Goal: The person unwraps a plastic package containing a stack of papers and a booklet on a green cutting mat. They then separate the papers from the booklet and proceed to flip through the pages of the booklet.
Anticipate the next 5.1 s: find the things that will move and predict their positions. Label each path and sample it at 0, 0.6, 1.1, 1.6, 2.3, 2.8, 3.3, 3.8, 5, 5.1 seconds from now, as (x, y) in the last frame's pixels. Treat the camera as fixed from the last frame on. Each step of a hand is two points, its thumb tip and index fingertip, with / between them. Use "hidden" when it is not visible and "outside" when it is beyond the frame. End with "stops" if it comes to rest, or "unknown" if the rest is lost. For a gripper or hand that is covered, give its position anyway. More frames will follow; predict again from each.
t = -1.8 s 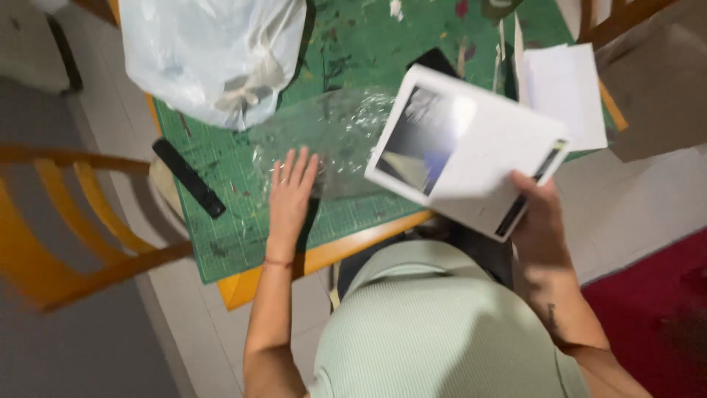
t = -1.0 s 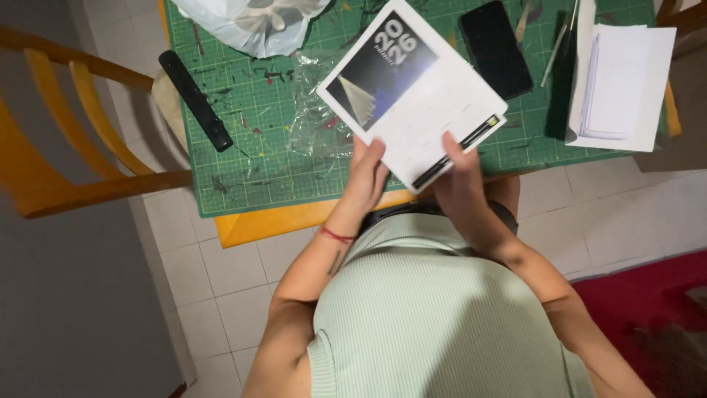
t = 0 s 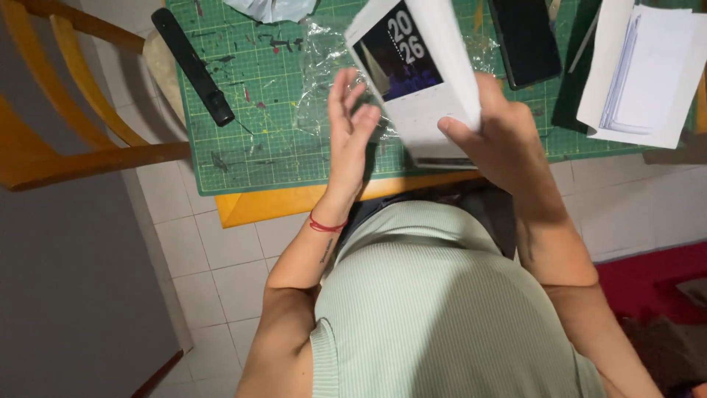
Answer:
stack of 2026 calendar cards: (420, 83) (421, 85) (393, 114) (372, 150) (337, 143) (359, 141) (352, 143) (362, 133) (352, 136) (354, 136)
2026 calendar card: hidden hidden hidden (427, 111) (431, 86) hidden hidden hidden hidden hidden
2026 calendar card: hidden hidden hidden hidden (376, 97) (425, 87) (446, 83) (446, 83) hidden hidden
2026 calendar card: hidden hidden hidden hidden hidden hidden hidden (415, 101) (442, 86) (442, 86)
left hand: (374, 107)/(344, 71) (397, 123)/(386, 96) (368, 127)/(369, 122) (350, 156)/(356, 152) (314, 161)/(329, 153) (338, 156)/(352, 147) (330, 154)/(342, 152) (341, 144)/(351, 139) (331, 152)/(346, 143) (332, 152)/(348, 144)
right hand: (440, 122)/(459, 85) (445, 114)/(456, 68) (433, 142)/(434, 110) (434, 129)/(440, 143) (457, 91)/(476, 72) (442, 103)/(460, 123) (448, 88)/(469, 66) (422, 108)/(431, 124) (429, 104)/(447, 124) (427, 107)/(448, 127)

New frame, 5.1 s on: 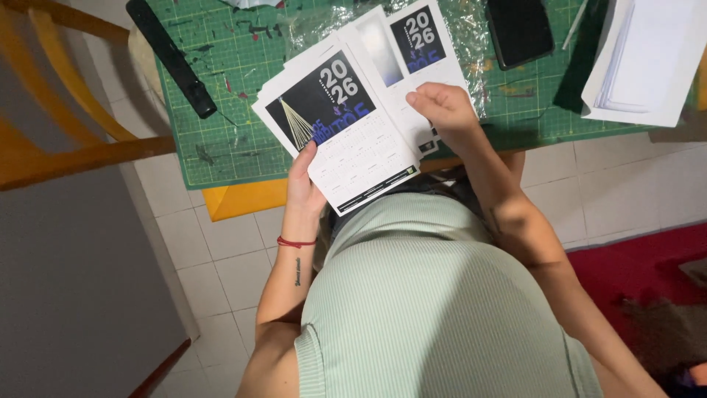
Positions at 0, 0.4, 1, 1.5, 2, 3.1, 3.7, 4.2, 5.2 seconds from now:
stack of 2026 calendar cards: (337, 127) (314, 129) (352, 125) (331, 127) (303, 129) (341, 119) (332, 108) (322, 114) (328, 117)
2026 calendar card: (387, 86) (399, 74) (426, 70) (426, 70) hidden hidden hidden hidden hidden
2026 calendar card: hidden hidden hidden (408, 91) (409, 76) hidden hidden hidden hidden
2026 calendar card: hidden hidden hidden hidden hidden (395, 88) (414, 64) (405, 77) hidden
left hand: (315, 145)/(331, 135) (294, 149)/(308, 138) (328, 136)/(331, 126) (309, 140)/(321, 134) (281, 148)/(295, 139) (320, 135)/(331, 128) (314, 125)/(320, 115) (299, 130)/(312, 126) (302, 131)/(315, 123)
right hand: (410, 94)/(433, 115) (433, 66)/(451, 80) (400, 106)/(391, 118) (403, 101)/(413, 118) (439, 57)/(460, 79) (422, 84)/(413, 85) (444, 52)/(452, 66) (424, 67)/(441, 53) (433, 81)/(431, 108)

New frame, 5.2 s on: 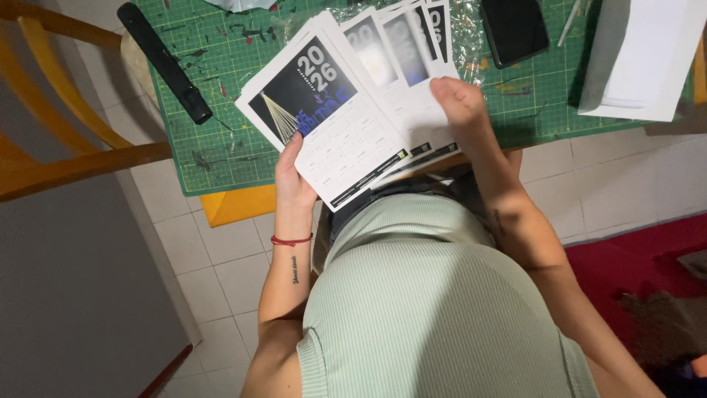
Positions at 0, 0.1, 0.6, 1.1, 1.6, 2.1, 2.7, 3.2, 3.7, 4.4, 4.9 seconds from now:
stack of 2026 calendar cards: (326, 119) (315, 118) (306, 124) (334, 121) (297, 126) (332, 119) (317, 126) (362, 134) (321, 134) (349, 124) (318, 129)
2026 calendar card: hidden hidden hidden (422, 89) (412, 69) (433, 68) hidden hidden hidden hidden hidden
2026 calendar card: hidden hidden hidden (395, 97) (355, 93) (403, 92) (421, 74) (421, 74) hidden hidden hidden
2026 calendar card: hidden hidden hidden hidden hidden hidden hidden (417, 106) (418, 67) (430, 68) hidden
2026 calendar card: hidden hidden hidden hidden hidden hidden hidden hidden hidden (401, 94) (416, 72)
left hand: (300, 134)/(313, 126) (291, 137)/(308, 129) (283, 142)/(299, 129) (314, 139)/(327, 134) (276, 146)/(290, 135) (317, 136)/(322, 123) (302, 148)/(299, 131) (339, 149)/(344, 139) (300, 155)/(316, 143) (327, 143)/(330, 129) (296, 149)/(312, 138)
right hand: (431, 81)/(429, 108) (441, 72)/(442, 98) (424, 74)/(448, 48) (412, 91)/(405, 82) (438, 45)/(452, 69) (415, 89)/(417, 98) (429, 61)/(453, 41) (402, 118)/(406, 128) (458, 51)/(452, 64) (411, 103)/(418, 121) (431, 72)/(420, 80)

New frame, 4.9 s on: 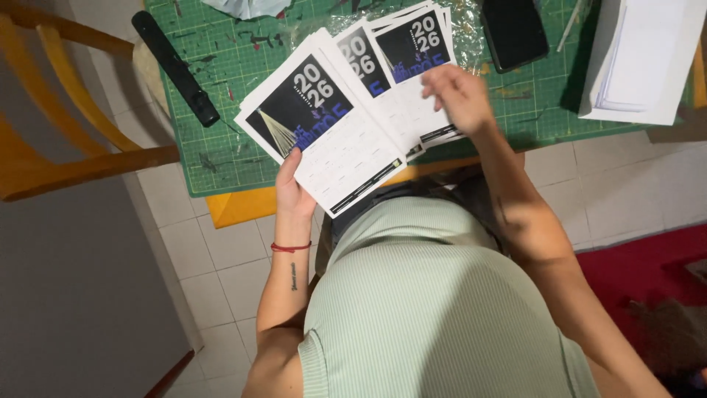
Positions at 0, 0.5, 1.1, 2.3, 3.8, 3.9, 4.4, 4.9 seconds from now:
stack of 2026 calendar cards: (323, 130) (331, 125) (343, 123) (311, 133) (318, 132) (321, 130) (329, 128) (340, 130)
2026 calendar card: (376, 94) (409, 65) (414, 68) hidden hidden hidden hidden hidden
2026 calendar card: hidden hidden hidden hidden (365, 91) (371, 90) (380, 88) (393, 91)
left hand: (301, 150)/(316, 139) (313, 149)/(328, 136) (322, 142)/(328, 131) (292, 152)/(305, 142) (296, 152)/(309, 140) (300, 150)/(313, 140) (307, 147)/(320, 139) (323, 147)/(329, 136)
right hand: (432, 75)/(422, 83) (443, 71)/(436, 73) (410, 92)/(398, 108) (435, 52)/(455, 74) (436, 46)/(454, 51) (439, 47)/(456, 51) (424, 54)/(446, 39) (395, 90)/(410, 106)

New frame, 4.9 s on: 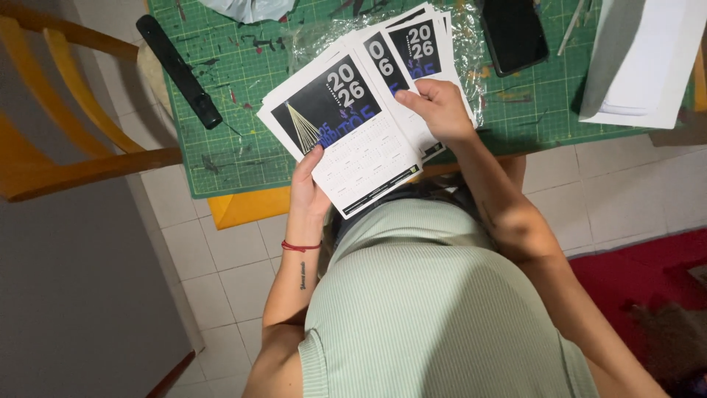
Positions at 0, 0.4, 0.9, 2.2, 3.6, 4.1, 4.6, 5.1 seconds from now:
stack of 2026 calendar cards: (342, 133) (338, 135) (350, 128) (312, 134) (311, 130) (301, 126) (337, 127) (330, 133)
2026 calendar card: (395, 94) (406, 79) (425, 76) hidden hidden hidden hidden hidden
left hand: (325, 149)/(331, 138) (326, 150)/(327, 138) (327, 145)/(330, 136) (284, 154)/(300, 140) (286, 150)/(303, 135) (272, 153)/(295, 129) (308, 146)/(328, 131) (308, 153)/(325, 139)
right hand: (397, 93)/(412, 109) (420, 73)/(436, 85) (411, 94)/(397, 108) (441, 55)/(446, 65) (445, 56)/(448, 62) (429, 65)/(449, 60) (424, 81)/(396, 90) (426, 78)/(436, 96)

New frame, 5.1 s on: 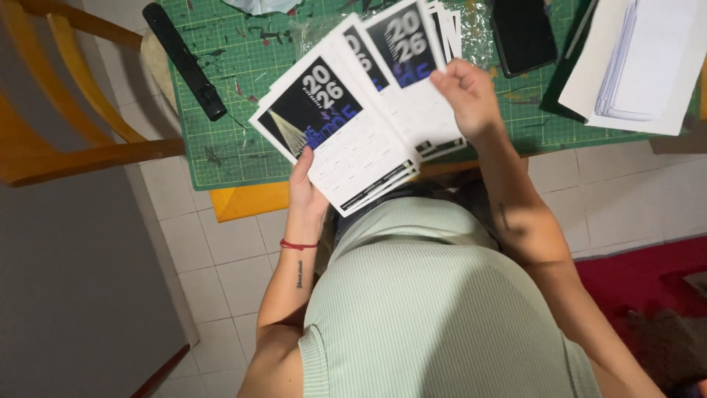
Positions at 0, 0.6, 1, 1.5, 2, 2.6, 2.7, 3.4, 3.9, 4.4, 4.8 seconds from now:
stack of 2026 calendar cards: (335, 129) (328, 131) (355, 135) (312, 132) (309, 130) (318, 128) (311, 129) (361, 140) (312, 135) (327, 124) (345, 128)
2026 calendar card: hidden hidden (416, 99) (403, 79) (413, 79) hidden hidden hidden hidden hidden hidden
2026 calendar card: hidden hidden hidden (367, 93) (363, 87) (402, 83) (407, 77) (427, 79) hidden hidden hidden
2026 calendar card: hidden hidden hidden hidden hidden hidden hidden (400, 115) (406, 76) (418, 75) (418, 75)
left hand: (312, 148)/(330, 135) (304, 149)/(322, 135) (333, 148)/(340, 138) (292, 148)/(307, 134) (287, 151)/(306, 133) (301, 150)/(315, 135) (294, 151)/(309, 134) (335, 150)/(352, 144) (291, 156)/(316, 139) (302, 143)/(330, 129) (325, 143)/(338, 131)
right hand: (434, 77)/(443, 95) (432, 65)/(459, 51) (406, 109)/(415, 114) (439, 73)/(429, 92) (433, 67)/(459, 64) (422, 75)/(422, 81) (430, 64)/(443, 80) (399, 126)/(408, 140) (446, 66)/(437, 72) (422, 78)/(412, 68) (405, 109)/(415, 122)

